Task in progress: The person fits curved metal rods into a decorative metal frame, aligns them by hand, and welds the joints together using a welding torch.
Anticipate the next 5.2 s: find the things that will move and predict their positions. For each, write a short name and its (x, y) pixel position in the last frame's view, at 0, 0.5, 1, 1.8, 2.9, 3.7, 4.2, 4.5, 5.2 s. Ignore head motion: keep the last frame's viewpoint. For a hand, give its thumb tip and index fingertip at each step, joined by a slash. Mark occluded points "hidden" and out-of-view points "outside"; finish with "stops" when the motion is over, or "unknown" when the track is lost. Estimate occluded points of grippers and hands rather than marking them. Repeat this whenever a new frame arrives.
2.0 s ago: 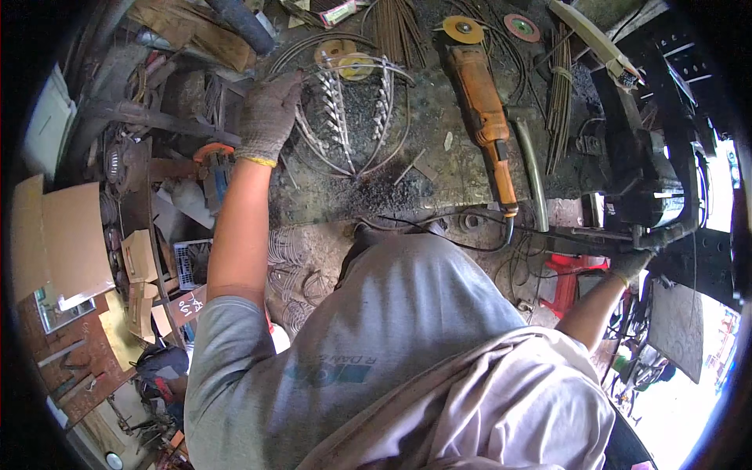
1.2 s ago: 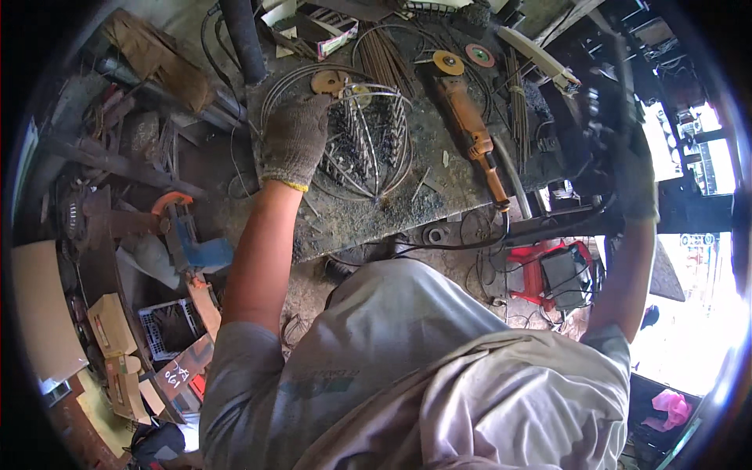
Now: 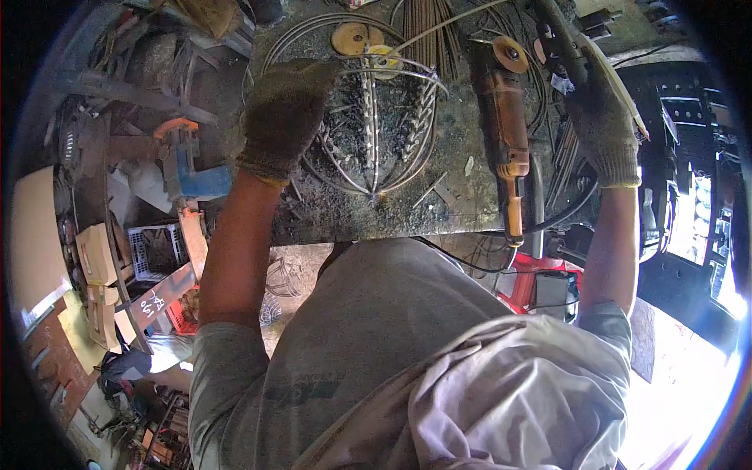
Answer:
black welding torch (electrode holder): (564, 41) (560, 43) (557, 42) (658, 55) (585, 8) (566, 13) (563, 13) (561, 12) (567, 17)
right hand: (572, 92)/(583, 51) (563, 89)/(578, 49) (562, 87)/(577, 48) (655, 101)/(653, 84) (592, 34)/(589, 10) (567, 40)/(567, 12) (566, 42)/(564, 8) (565, 44)/(562, 10) (574, 43)/(570, 16)

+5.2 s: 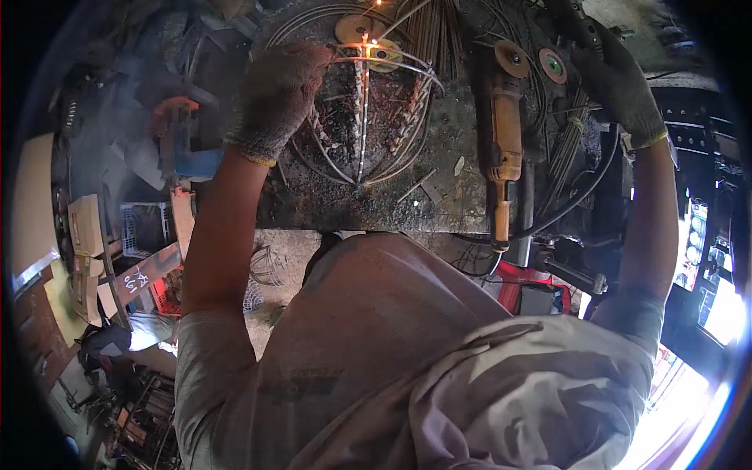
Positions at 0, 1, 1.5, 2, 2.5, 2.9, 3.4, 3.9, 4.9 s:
black welding torch (electrode holder): (573, 26) (566, 30) (570, 32) (573, 33) (565, 33) (563, 29) (567, 25) (562, 24) (551, 24)
curved thin metal rod: (333, 47) hidden hidden (295, 72) stops
left hand: (317, 67)/(329, 52) (328, 68)/(328, 52) (324, 69)/(323, 50) (304, 87)/(299, 77) (376, 222)/(366, 210) (373, 241)/(365, 218) (362, 229)/(365, 221) (367, 220)/(362, 209) (363, 234)/(366, 208)
right hand: (577, 52)/(576, 26) (566, 57)/(571, 52) (569, 57)/(571, 44) (569, 55)/(570, 26) (565, 52)/(563, 24) (564, 58)/(567, 52) (560, 55)/(560, 36) (568, 52)/(569, 18) (558, 51)/(553, 28)

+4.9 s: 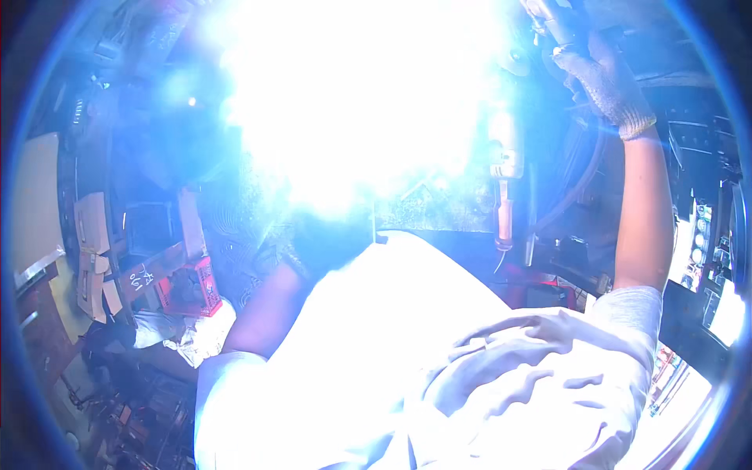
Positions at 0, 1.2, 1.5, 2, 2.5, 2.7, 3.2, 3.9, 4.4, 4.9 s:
black welding torch (electrode holder): (552, 23) (563, 35) (566, 34) (570, 33) (569, 40) (563, 39) (565, 39) (569, 39) (646, 85) (672, 291)
left hand: (369, 232)/(372, 206) (378, 219)/(373, 207) (375, 222)/(370, 204) (374, 226)/(376, 207) (377, 216)/(370, 206) (378, 217)/(371, 207) (381, 218)/(373, 206) (375, 217)/(375, 205) (377, 213)/(369, 207) (375, 221)/(373, 211)
right hand: (559, 50)/(555, 28) (563, 55)/(568, 26) (556, 56)/(558, 31) (575, 59)/(574, 37) (565, 56)/(568, 25) (561, 59)/(566, 27) (560, 60)/(564, 28) (567, 55)/(568, 40) (637, 118)/(636, 100) (673, 293)/(670, 281)

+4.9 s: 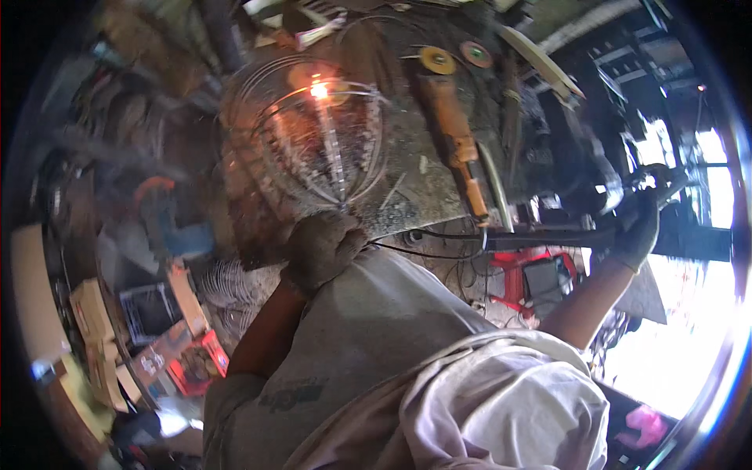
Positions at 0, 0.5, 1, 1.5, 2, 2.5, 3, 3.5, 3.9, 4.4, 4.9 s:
black welding torch (electrode holder): (646, 188) (632, 239) (600, 197) (606, 218) (599, 220) stops
left hand: (361, 237)/(356, 229) (339, 233)/(334, 223) (345, 231)/(346, 222) (335, 228)/(335, 219) (321, 223)/(316, 217) (248, 140)/(239, 128) (246, 140)/(240, 131) (264, 197)/(248, 180) (312, 228)/(303, 210) (328, 234)/(323, 218) (314, 224)/(309, 210)
right hand: (649, 190)/(642, 182) (626, 241)/(625, 238) (605, 211)/(609, 213) (593, 211)/(595, 222) (466, 164)/(485, 139) (380, 113)/(383, 98) (379, 123)/(384, 100) (468, 170)/(491, 148) (449, 191)/(475, 165) (456, 188)/(471, 180) (485, 129)/(493, 124)

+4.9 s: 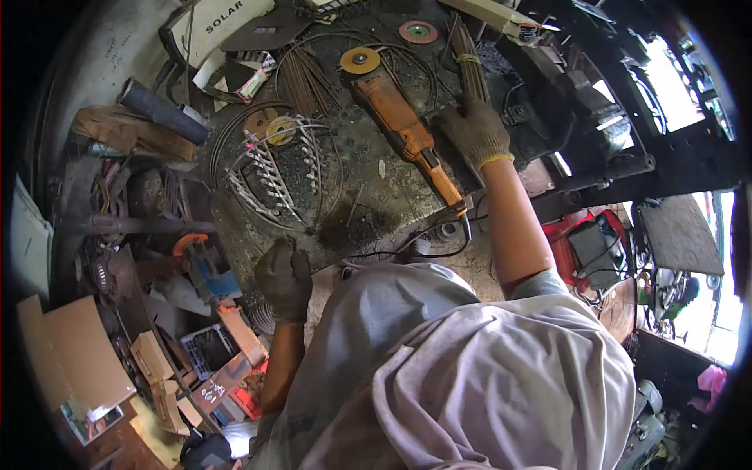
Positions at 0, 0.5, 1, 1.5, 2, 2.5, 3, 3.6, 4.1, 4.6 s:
orange angle grinder: (397, 120) (399, 121) (399, 119) (392, 105) (387, 101) stops
curved thin metal rod: hidden hidden hidden hidden (235, 226) (201, 240) (238, 204) (256, 159) (263, 156) (265, 165)
left hand: (297, 254)/(289, 243) (293, 252)/(281, 243) (301, 250)/(291, 243) (263, 248)/(247, 242) (256, 245)/(242, 240) (234, 294)/(235, 285) (207, 292)/(200, 258) (235, 213)/(236, 183) (255, 221)/(248, 194) (264, 233)/(250, 206)
right hand: (443, 110)/(457, 101) (390, 91)/(399, 80) (379, 128)/(395, 75) (374, 104)/(391, 67) (362, 99)/(387, 60) (383, 163)/(390, 119) (361, 172)/(360, 135) (341, 164)/(340, 131) (338, 174)/(339, 134) (339, 166)/(336, 136)

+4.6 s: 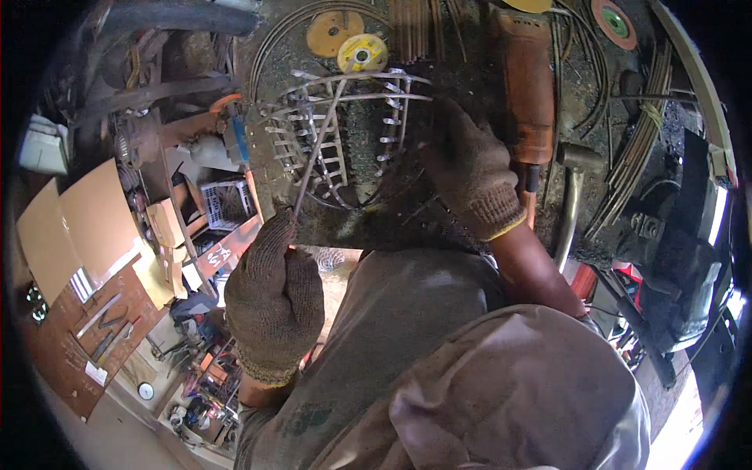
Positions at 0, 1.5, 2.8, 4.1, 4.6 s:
left hand: (298, 255)/(284, 214) (323, 254)/(305, 204) (323, 250)/(304, 215) (318, 239)/(302, 206) (320, 219)/(305, 198)
right hand: (429, 144)/(444, 97) (425, 146)/(450, 87) (427, 180)/(433, 138) (459, 191)/(459, 147) (538, 263)/(539, 244)

